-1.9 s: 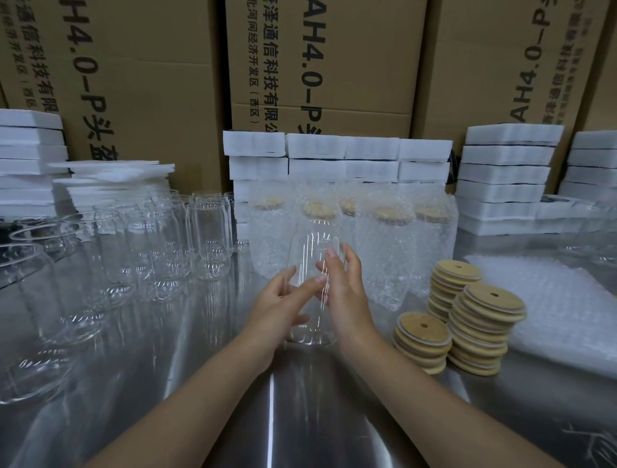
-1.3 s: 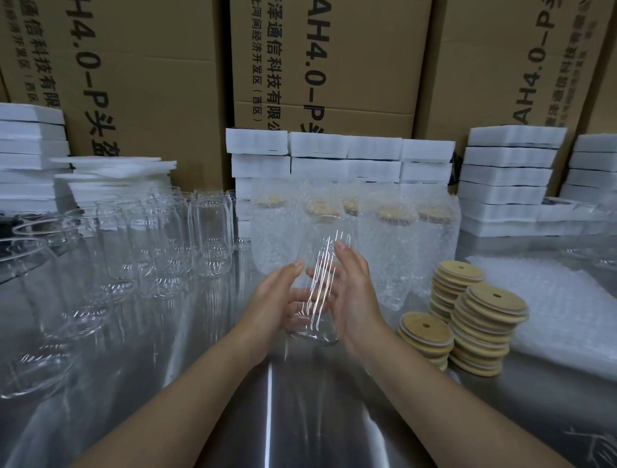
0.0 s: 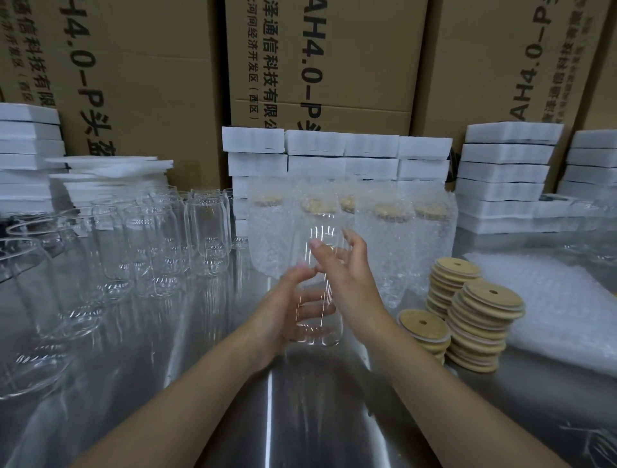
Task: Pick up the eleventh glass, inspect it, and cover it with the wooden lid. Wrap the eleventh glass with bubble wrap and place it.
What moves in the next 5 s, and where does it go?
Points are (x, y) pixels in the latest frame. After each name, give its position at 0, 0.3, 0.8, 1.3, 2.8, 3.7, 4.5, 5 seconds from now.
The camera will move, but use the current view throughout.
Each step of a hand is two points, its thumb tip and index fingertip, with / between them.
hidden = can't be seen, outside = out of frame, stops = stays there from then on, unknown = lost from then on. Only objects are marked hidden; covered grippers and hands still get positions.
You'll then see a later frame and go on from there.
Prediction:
clear drinking glass: (319, 282) (306, 286) (292, 283) (308, 288) (325, 300) (303, 278) (289, 262) (298, 271)
round wooden lid: (423, 325) (423, 325) (420, 326) (374, 225) (333, 236) (301, 216) (264, 200) (288, 207)
bubble wrap bag: (550, 301) (550, 301) (550, 301) (550, 301) (538, 297) (360, 262) (340, 318) (344, 321)
left hand: (315, 263)/(329, 270) (328, 288)/(303, 262) (321, 283)/(283, 254) (331, 300)/(302, 254) (342, 323)/(327, 267) (327, 291)/(302, 246) (307, 263)/(285, 235) (328, 282)/(288, 237)
right hand: (311, 239)/(336, 224) (331, 286)/(338, 256) (412, 351)/(384, 297) (342, 225)/(373, 214) (508, 284)/(527, 270) (353, 219)/(358, 225) (320, 297)/(327, 303) (319, 294)/(321, 287)

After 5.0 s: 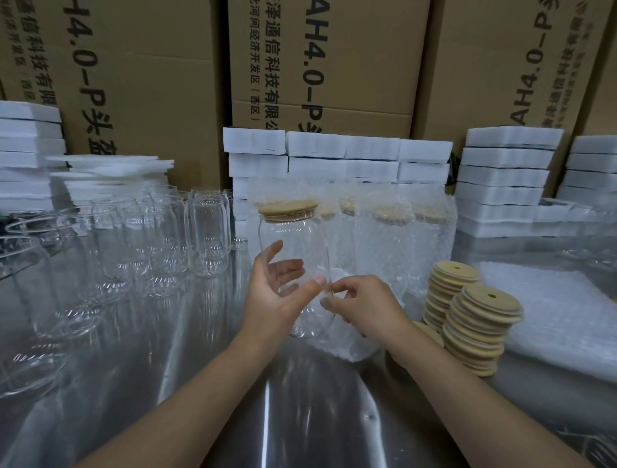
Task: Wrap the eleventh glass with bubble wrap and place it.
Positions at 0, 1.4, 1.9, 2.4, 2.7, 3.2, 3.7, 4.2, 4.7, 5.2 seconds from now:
clear drinking glass: (297, 273) (346, 259) (343, 266) (303, 276) (288, 288) (335, 276) (326, 282) (335, 273) (349, 264) (355, 258)
round wooden lid: (287, 208) (379, 220) (373, 221) (285, 231) (264, 234) (357, 219) (336, 236) (356, 227) (355, 220) (356, 217)
bubble wrap bag: (342, 323) (338, 300) (335, 305) (328, 315) (306, 310) (333, 275) (327, 282) (334, 269) (349, 253) (355, 247)
left hand: (327, 284)/(287, 238) (292, 290)/(299, 277) (346, 306)/(299, 228) (333, 288)/(278, 236) (311, 267)/(253, 227) (350, 335)/(310, 250) (355, 325)/(322, 256) (356, 326)/(302, 239) (345, 331)/(309, 263) (287, 238)/(271, 228)
right hand: (318, 295)/(320, 289) (327, 255)/(365, 241) (326, 259)/(357, 242) (327, 253)/(329, 230) (284, 345)/(312, 254) (311, 282)/(344, 242) (305, 288)/(362, 224) (315, 268)/(368, 206) (342, 242)/(371, 215) (305, 272)/(298, 244)

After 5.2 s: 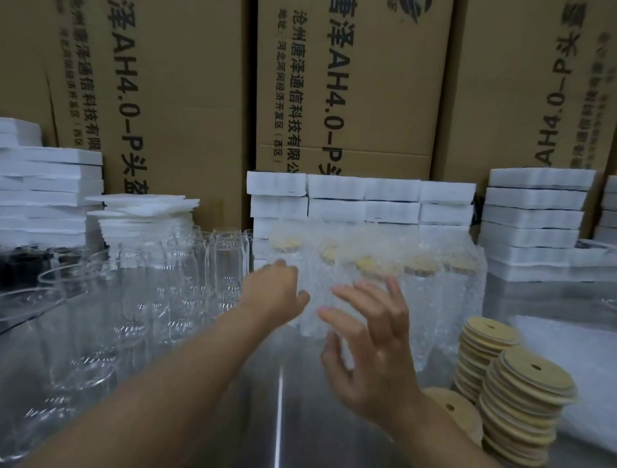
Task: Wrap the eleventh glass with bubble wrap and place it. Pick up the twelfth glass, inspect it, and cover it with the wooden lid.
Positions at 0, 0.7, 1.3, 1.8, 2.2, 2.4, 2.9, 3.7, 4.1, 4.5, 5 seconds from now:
clear drinking glass: (228, 274) (236, 271) (318, 321) (330, 326) (319, 333) (313, 334) (320, 348) (306, 329) (307, 334) (293, 328) (296, 331)
left hand: (307, 284)/(291, 273) (265, 269)/(261, 258) (327, 346)/(329, 325) (332, 411)/(290, 287) (327, 386)/(304, 311) (311, 375)/(291, 308) (310, 381)/(303, 312) (324, 375)/(287, 304) (317, 376)/(289, 306) (308, 342)/(294, 312) (266, 302)/(323, 346)
right hand: (326, 331)/(320, 302) (331, 335)/(324, 310) (298, 368)/(336, 286) (300, 365)/(353, 284) (295, 362)/(339, 288) (307, 351)/(330, 296) (321, 338)/(350, 319) (346, 314)/(333, 296) (312, 337)/(335, 303) (324, 329)/(318, 306) (283, 387)/(310, 302)

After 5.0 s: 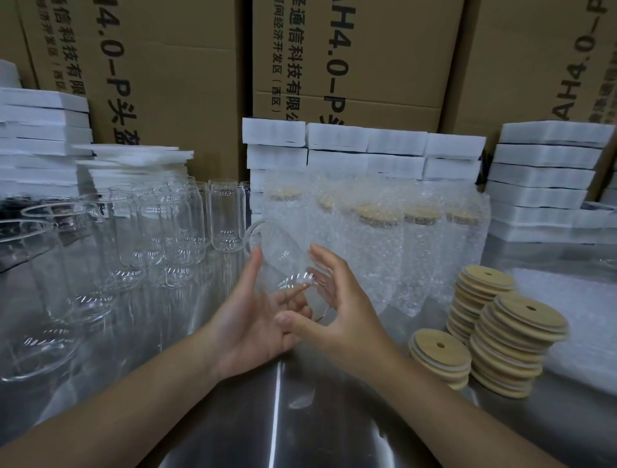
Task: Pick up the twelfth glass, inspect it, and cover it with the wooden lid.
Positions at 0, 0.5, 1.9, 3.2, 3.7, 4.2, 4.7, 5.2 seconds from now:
clear drinking glass: (289, 270) (309, 277) (315, 281) (334, 281) (336, 282) (352, 270) (347, 270) (318, 285)
left hand: (259, 244)/(317, 289) (276, 260)/(324, 291) (324, 321)/(301, 252) (322, 310)/(314, 269) (349, 346)/(328, 276) (342, 323)/(319, 256) (326, 291)/(326, 268) (340, 340)/(322, 266)
right hand: (274, 321)/(304, 242) (290, 306)/(317, 247) (328, 260)/(336, 229) (332, 253)/(371, 217) (324, 255)/(380, 224) (340, 253)/(391, 218) (342, 245)/(375, 222) (305, 273)/(338, 217)

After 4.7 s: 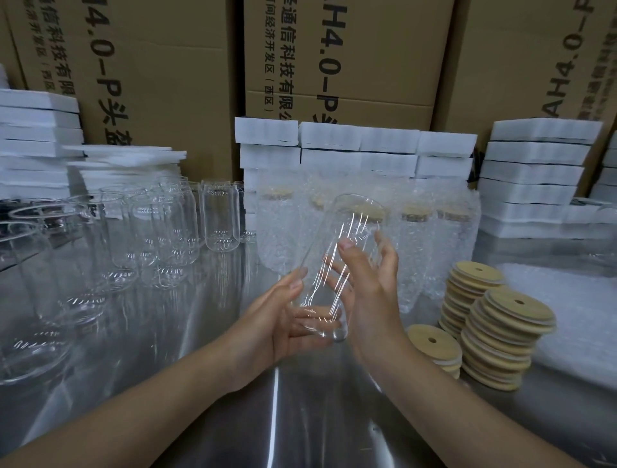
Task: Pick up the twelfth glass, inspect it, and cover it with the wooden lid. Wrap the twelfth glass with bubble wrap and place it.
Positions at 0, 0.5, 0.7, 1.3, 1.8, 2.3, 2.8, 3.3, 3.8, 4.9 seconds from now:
clear drinking glass: (338, 267) (310, 283) (291, 275) (279, 270) (304, 268) (318, 288) (317, 290) (314, 287) (299, 277) (269, 267)
round wooden lid: (432, 342) (432, 342) (432, 342) (416, 343) (381, 208) (346, 249) (345, 253) (341, 256) (308, 217) (261, 202)
bubble wrap bag: (569, 312) (569, 312) (569, 312) (569, 312) (569, 312) (569, 312) (569, 312) (569, 312) (569, 312) (383, 287)
left hand: (318, 288)/(319, 266) (332, 336)/(314, 264) (321, 322)/(290, 262) (309, 305)/(266, 251) (312, 326)/(284, 247) (323, 343)/(306, 256) (326, 345)/(308, 256) (336, 333)/(302, 254) (325, 307)/(285, 244) (295, 278)/(262, 239)
right hand: (333, 242)/(366, 220) (295, 270)/(329, 215) (329, 246)/(342, 270) (384, 355)/(396, 330) (371, 210)/(398, 223) (328, 246)/(318, 217) (330, 246)/(320, 218) (302, 262)/(308, 218) (483, 210)/(478, 211) (357, 254)/(356, 261)

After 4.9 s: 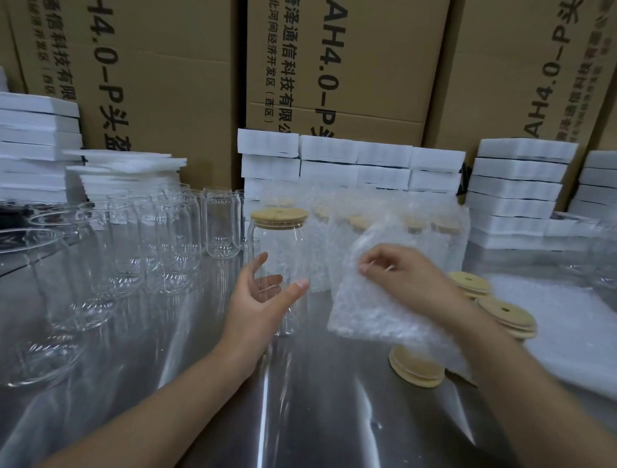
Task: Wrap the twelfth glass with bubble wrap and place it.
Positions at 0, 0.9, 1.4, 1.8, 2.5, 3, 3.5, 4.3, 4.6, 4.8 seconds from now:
clear drinking glass: (278, 275) (268, 263) (284, 274) (291, 280) (301, 286) (284, 274) (289, 280) (347, 273) (352, 272) (347, 279)
round wooden lid: (279, 216) (260, 204) (274, 208) (286, 212) (301, 219) (268, 210) (285, 216) (393, 225) (396, 224) (383, 228)
bubble wrap bag: (386, 294) (347, 312) (351, 312) (353, 311) (343, 328) (345, 325) (340, 324) (341, 312) stops
left hand: (304, 285)/(270, 249) (291, 275)/(262, 239) (290, 279)/(298, 257) (297, 283)/(302, 262) (311, 293)/(305, 266) (284, 260)/(298, 263) (304, 290)/(287, 255) (290, 271)/(285, 276) (294, 291)/(301, 287) (281, 293)/(294, 277)
right hand: (358, 264)/(358, 270) (321, 322)/(327, 338) (325, 316)/(327, 335) (330, 305)/(336, 327) (314, 307)/(311, 307) (296, 339)/(292, 332) (320, 304)/(318, 315) (327, 282)/(367, 247) (328, 282)/(372, 245) (315, 288)/(366, 249)

